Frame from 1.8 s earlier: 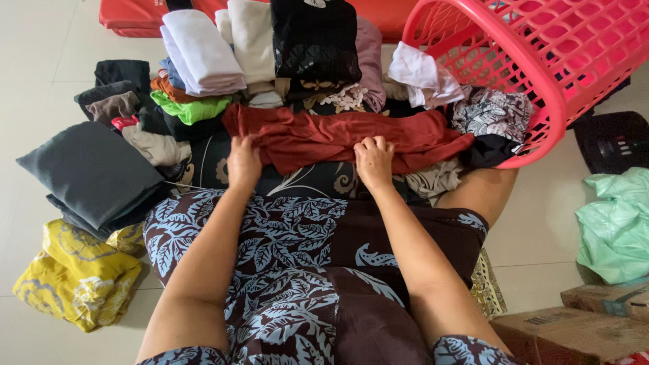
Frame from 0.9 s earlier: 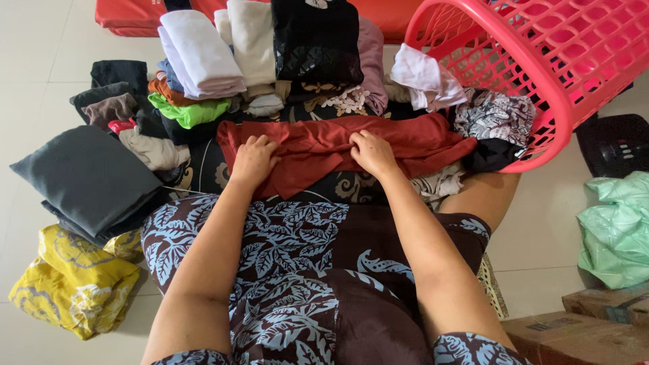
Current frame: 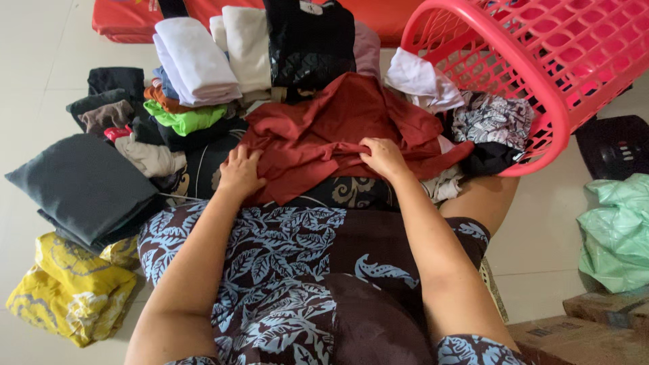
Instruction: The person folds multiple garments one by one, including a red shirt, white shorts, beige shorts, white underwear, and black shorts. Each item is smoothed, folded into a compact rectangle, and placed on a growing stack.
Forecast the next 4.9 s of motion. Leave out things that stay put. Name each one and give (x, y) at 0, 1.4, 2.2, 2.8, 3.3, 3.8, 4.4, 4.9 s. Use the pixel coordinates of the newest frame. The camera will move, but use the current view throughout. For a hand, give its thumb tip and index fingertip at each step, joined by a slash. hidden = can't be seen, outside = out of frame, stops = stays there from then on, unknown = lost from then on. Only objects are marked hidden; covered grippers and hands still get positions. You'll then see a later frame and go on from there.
red shirt: (343, 132) (342, 151) (335, 142) (330, 140) (332, 150) (326, 148) stops
left hand: (267, 185)/(260, 152) (253, 189)/(252, 179) (239, 175)/(225, 167) (242, 106)/(240, 102) (235, 190)/(231, 184) (232, 153)/(231, 151) (265, 161)/(279, 170) (264, 153)/(271, 151)
right hand: (362, 156)/(362, 146) (388, 205)/(387, 186) (363, 197)/(358, 173) (383, 172)/(376, 158) (390, 188)/(381, 182) (332, 210)/(322, 189) (324, 131)/(327, 129) (309, 192)/(297, 186)

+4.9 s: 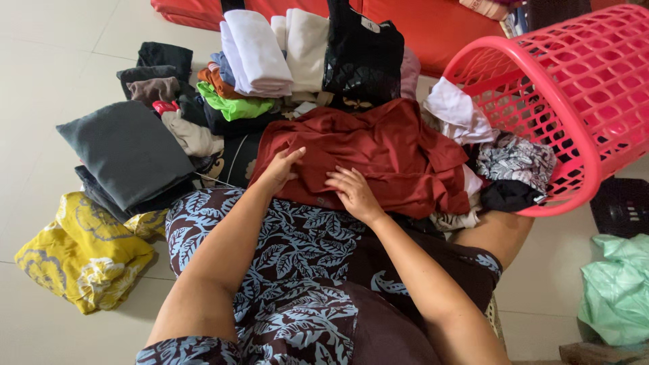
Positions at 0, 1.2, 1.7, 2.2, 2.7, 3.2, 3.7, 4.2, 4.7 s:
red shirt: (360, 157) (366, 162) (353, 150) (352, 145) (347, 150) (348, 152) (348, 153) (345, 170) (351, 156)
left hand: (300, 148)/(304, 148) (280, 149)/(266, 137) (243, 130)/(227, 108) (361, 179)/(360, 160) (373, 162)/(368, 158) (373, 161)/(366, 153) (376, 170)/(383, 150) (337, 141)/(342, 134) (340, 144)/(341, 138)
right hand: (338, 192)/(327, 184) (374, 207)/(365, 183) (337, 195)/(338, 176) (414, 198)/(416, 181) (463, 206)/(462, 199) (465, 185)/(462, 183) (467, 184)/(478, 180) (424, 166)/(425, 165) (471, 175)/(471, 169)

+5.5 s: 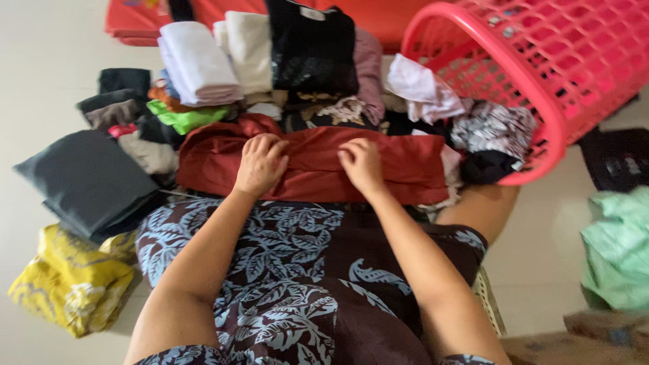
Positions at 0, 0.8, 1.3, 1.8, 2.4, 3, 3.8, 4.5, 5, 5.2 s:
red shirt: (312, 164) (300, 170) (304, 171) (318, 168) (314, 170) (320, 167) (324, 163) (304, 159) (280, 156) (274, 157)
left hand: (284, 158)/(283, 143) (256, 146)/(252, 140) (229, 114)/(231, 121) (211, 106)/(206, 100) (206, 101)/(190, 88) (239, 164)/(231, 139) (216, 129)/(207, 123) (353, 191)/(361, 166) (319, 146)/(326, 139) (312, 154)/(297, 142)
right hand: (342, 153)/(344, 149) (278, 96)/(272, 91) (297, 106)/(294, 102) (278, 168)/(263, 160) (247, 195)/(234, 177) (258, 142)/(259, 139) (272, 160)/(275, 137) (416, 176)/(438, 179) (351, 152)/(355, 143) (297, 184)/(306, 159)

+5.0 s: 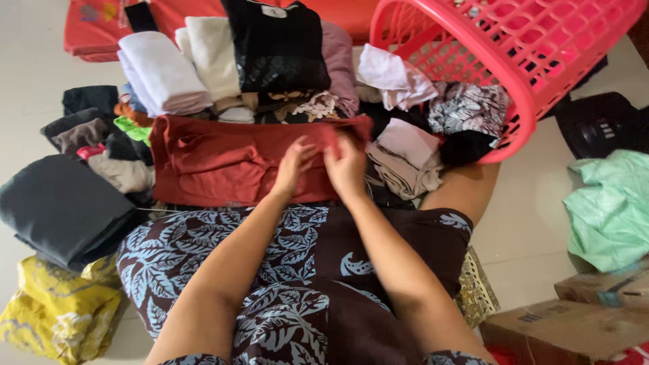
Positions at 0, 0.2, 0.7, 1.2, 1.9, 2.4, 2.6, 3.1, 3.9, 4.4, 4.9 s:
red shirt: (259, 160) (251, 163) (243, 160) (249, 158) (247, 159) (248, 161) (247, 162) (254, 164) (295, 152) (284, 155) (291, 171)
left hand: (297, 146)/(305, 137) (292, 154)/(276, 144) (273, 158)/(256, 137) (265, 171)/(259, 147) (269, 123)/(264, 121) (332, 196)/(337, 162) (331, 187)/(328, 150) (313, 153)/(292, 136) (256, 133)/(258, 136) (284, 150)/(278, 127) (298, 169)/(279, 145)
right hand: (329, 148)/(332, 139) (279, 186)/(285, 160) (332, 153)/(349, 140) (333, 126)/(335, 127) (335, 172)/(348, 168) (341, 123)/(343, 122) (344, 123)/(350, 121) (346, 155)/(338, 147) (259, 166)/(258, 134) (293, 166)/(292, 149) (327, 163)/(348, 147)

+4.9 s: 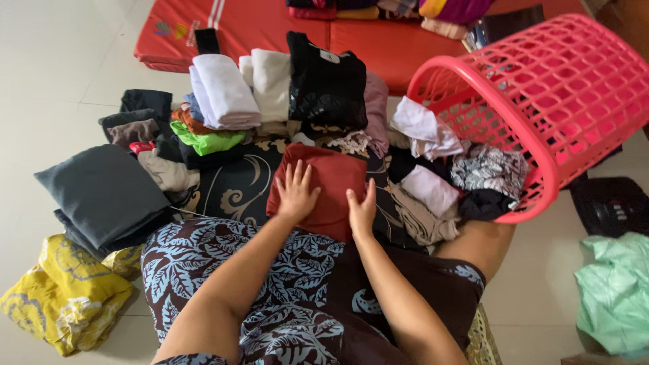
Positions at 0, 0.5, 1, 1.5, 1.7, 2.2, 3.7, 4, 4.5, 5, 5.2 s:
red shirt: (319, 190) (299, 193) (309, 196) (350, 85) (336, 65) (332, 62) (330, 76) stops
white shorts: (430, 190) (430, 190) (430, 190) (430, 190) (430, 190) (430, 190) (339, 172) (321, 184) (321, 177) (325, 197) (323, 194)
left hand: (320, 189)/(308, 164) (284, 170)/(303, 158) (285, 166)/(318, 161) (320, 99)/(314, 77) (316, 76)/(306, 42) (327, 104)/(327, 83) (313, 147)/(329, 150) (257, 153)/(268, 157) (287, 188)/(293, 175) (301, 176)/(298, 163) (305, 228)/(309, 205)
right hand: (350, 189)/(371, 178) (284, 238)/(280, 208) (349, 194)/(351, 183) (383, 96)/(394, 82) (354, 80)/(376, 57) (332, 110)/(340, 91) (372, 172)/(367, 166) (372, 173)/(382, 164) (356, 196)/(355, 192) (373, 166)/(375, 163) (342, 211)/(354, 209)

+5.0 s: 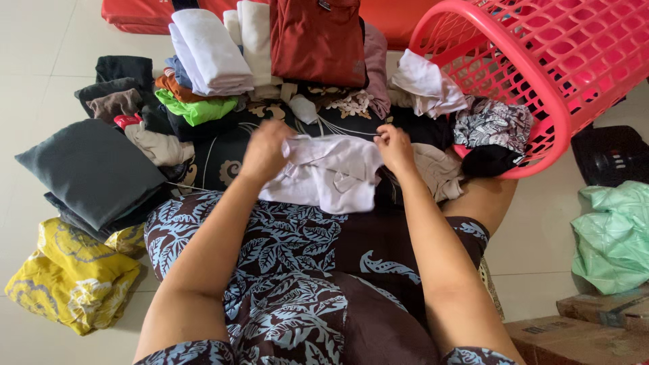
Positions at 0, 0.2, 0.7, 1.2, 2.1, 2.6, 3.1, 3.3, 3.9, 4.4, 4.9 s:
white shorts: (324, 172) (322, 169) (328, 157) (335, 129) (325, 156) (329, 149) (328, 154) (328, 152) (364, 147) (341, 143) (341, 134)
left hand: (298, 152)/(293, 138) (306, 206)/(308, 181) (287, 157)/(296, 153) (287, 104)/(295, 88) (273, 152)/(275, 145) (292, 129)/(285, 102) (323, 171)/(311, 139) (311, 184)/(310, 146) (313, 173)/(319, 160) (307, 178)/(304, 168) (311, 155)/(307, 138)
right hand: (373, 136)/(374, 133) (342, 185)/(355, 182) (357, 173)/(357, 167) (391, 120)/(388, 102) (383, 165)/(380, 158) (374, 134)/(381, 122) (346, 153)/(356, 131) (358, 161)/(369, 136) (422, 118)/(421, 111) (321, 206)/(311, 169) (343, 138)/(333, 131)

